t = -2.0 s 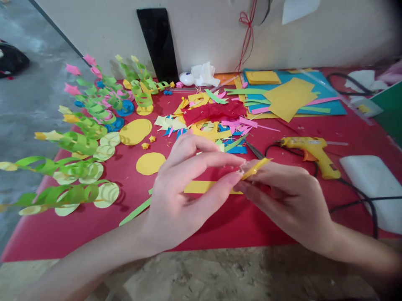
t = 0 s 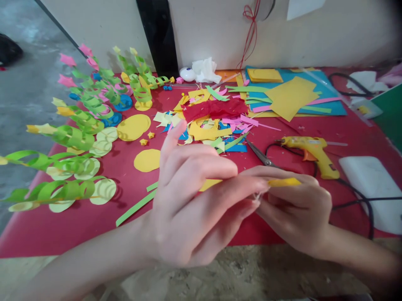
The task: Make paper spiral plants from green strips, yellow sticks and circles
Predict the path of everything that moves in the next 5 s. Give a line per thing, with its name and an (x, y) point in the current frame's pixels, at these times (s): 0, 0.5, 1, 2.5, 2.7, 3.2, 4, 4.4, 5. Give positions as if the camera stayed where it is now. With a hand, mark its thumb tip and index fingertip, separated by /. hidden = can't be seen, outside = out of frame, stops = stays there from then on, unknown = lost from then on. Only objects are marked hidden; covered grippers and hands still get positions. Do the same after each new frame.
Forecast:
rolled yellow paper stick: (269, 182) (263, 191) (260, 181) (242, 200) (243, 199) (238, 212) (242, 201) (240, 199) (237, 199)
right hand: (243, 191)/(255, 216) (242, 195)/(243, 208) (238, 200)/(236, 206) (237, 215)/(241, 225) (238, 214)/(240, 225) (235, 224)/(246, 241) (234, 216)/(240, 224) (233, 214)/(238, 221) (232, 211)/(236, 223)

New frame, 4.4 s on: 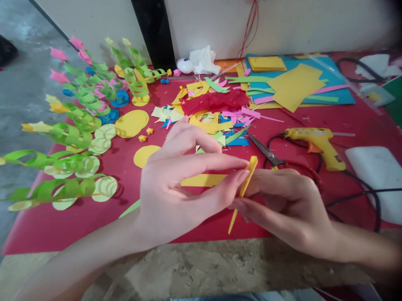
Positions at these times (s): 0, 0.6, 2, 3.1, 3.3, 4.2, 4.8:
rolled yellow paper stick: (242, 193) (239, 193) (250, 180) (247, 177) (248, 176) (320, 160) (335, 171)
left hand: (240, 170)/(256, 172) (231, 164)/(239, 167) (229, 158)/(237, 165) (218, 148)/(233, 161) (223, 157)/(236, 151) (240, 165)/(253, 174) (241, 169)/(253, 186)
right hand: (235, 209)/(240, 216) (234, 206)/(238, 218) (245, 181)/(236, 197) (242, 181)/(236, 194) (242, 181)/(235, 194) (251, 168)/(243, 160) (253, 167)/(247, 169)

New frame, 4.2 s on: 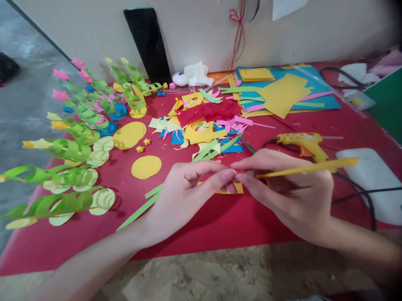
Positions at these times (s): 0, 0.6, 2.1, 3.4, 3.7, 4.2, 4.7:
rolled yellow paper stick: (298, 170) (310, 180) (292, 158) (305, 174) (304, 170) (304, 177) (305, 171)
left hand: (231, 174)/(243, 183) (232, 178)/(243, 194) (232, 185)/(235, 190) (228, 177)/(238, 183) (229, 181)/(241, 186) (228, 183)/(233, 189) (233, 181)/(239, 192)
right hand: (240, 178)/(232, 170) (242, 176)/(236, 179) (240, 174)/(238, 184) (243, 176)/(234, 174) (242, 174)/(240, 178) (240, 177)/(237, 180) (243, 173)/(242, 178)

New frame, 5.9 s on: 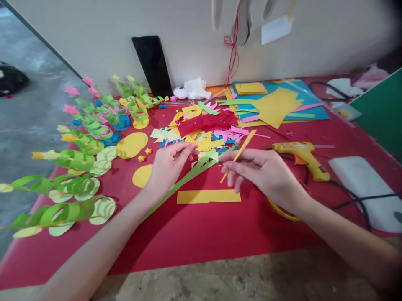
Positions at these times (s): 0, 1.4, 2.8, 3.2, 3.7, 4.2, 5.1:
rolled yellow paper stick: (239, 156) (227, 195) (230, 199) (229, 198) (228, 196) (224, 194) (230, 178)
left hand: (194, 147)/(198, 147) (223, 185)/(226, 187) (222, 189)/(229, 190) (219, 187)/(225, 193) (219, 186)/(227, 187) (216, 181)/(218, 187) (214, 184)/(219, 188)
right hand: (229, 164)/(223, 163) (220, 214)/(227, 229) (227, 212)/(226, 222) (222, 210)/(225, 220) (226, 198)/(219, 217) (220, 191)/(222, 212) (223, 178)/(227, 192)

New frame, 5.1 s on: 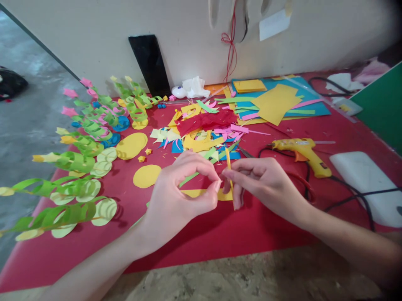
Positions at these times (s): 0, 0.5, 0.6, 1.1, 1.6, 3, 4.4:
rolled yellow paper stick: (231, 176) (229, 192) (229, 192) (228, 193) (231, 182) (225, 195) (230, 196)
left hand: (214, 182)/(219, 186) (218, 177)/(226, 175) (222, 180)/(229, 179) (220, 181)/(226, 184) (216, 183)/(221, 188) (211, 171)/(212, 175) (220, 176)/(222, 177)
right hand: (223, 176)/(228, 191) (229, 185)/(222, 208) (229, 186)/(226, 212) (227, 192)/(227, 213) (226, 182)/(231, 200) (220, 189)/(224, 210) (226, 190)/(241, 220)

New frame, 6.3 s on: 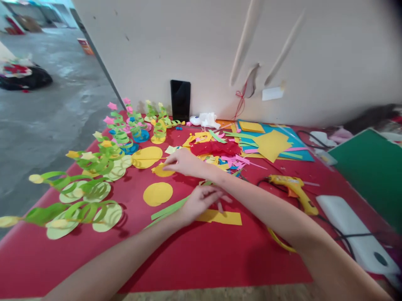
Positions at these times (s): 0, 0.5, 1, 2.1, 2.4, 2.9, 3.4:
yellow paper circle: (163, 170) (255, 161) (226, 182) (219, 213) (220, 216) (218, 211) (222, 206)
green paper spiral plant with yellow base: (174, 124) (174, 124) (174, 124) (172, 122) (170, 123) (190, 104) (246, 169)
left hand: (223, 192)/(230, 200) (211, 175)/(227, 175) (220, 198)/(215, 172) (219, 210)/(229, 214) (219, 213)/(228, 216) (219, 207)/(230, 209) (214, 184)/(207, 161)
right hand: (163, 166)/(167, 167) (242, 167)/(225, 166) (226, 183)/(220, 184) (173, 125)/(173, 121) (170, 125)/(170, 120) (187, 109)/(190, 110) (245, 176)/(242, 175)

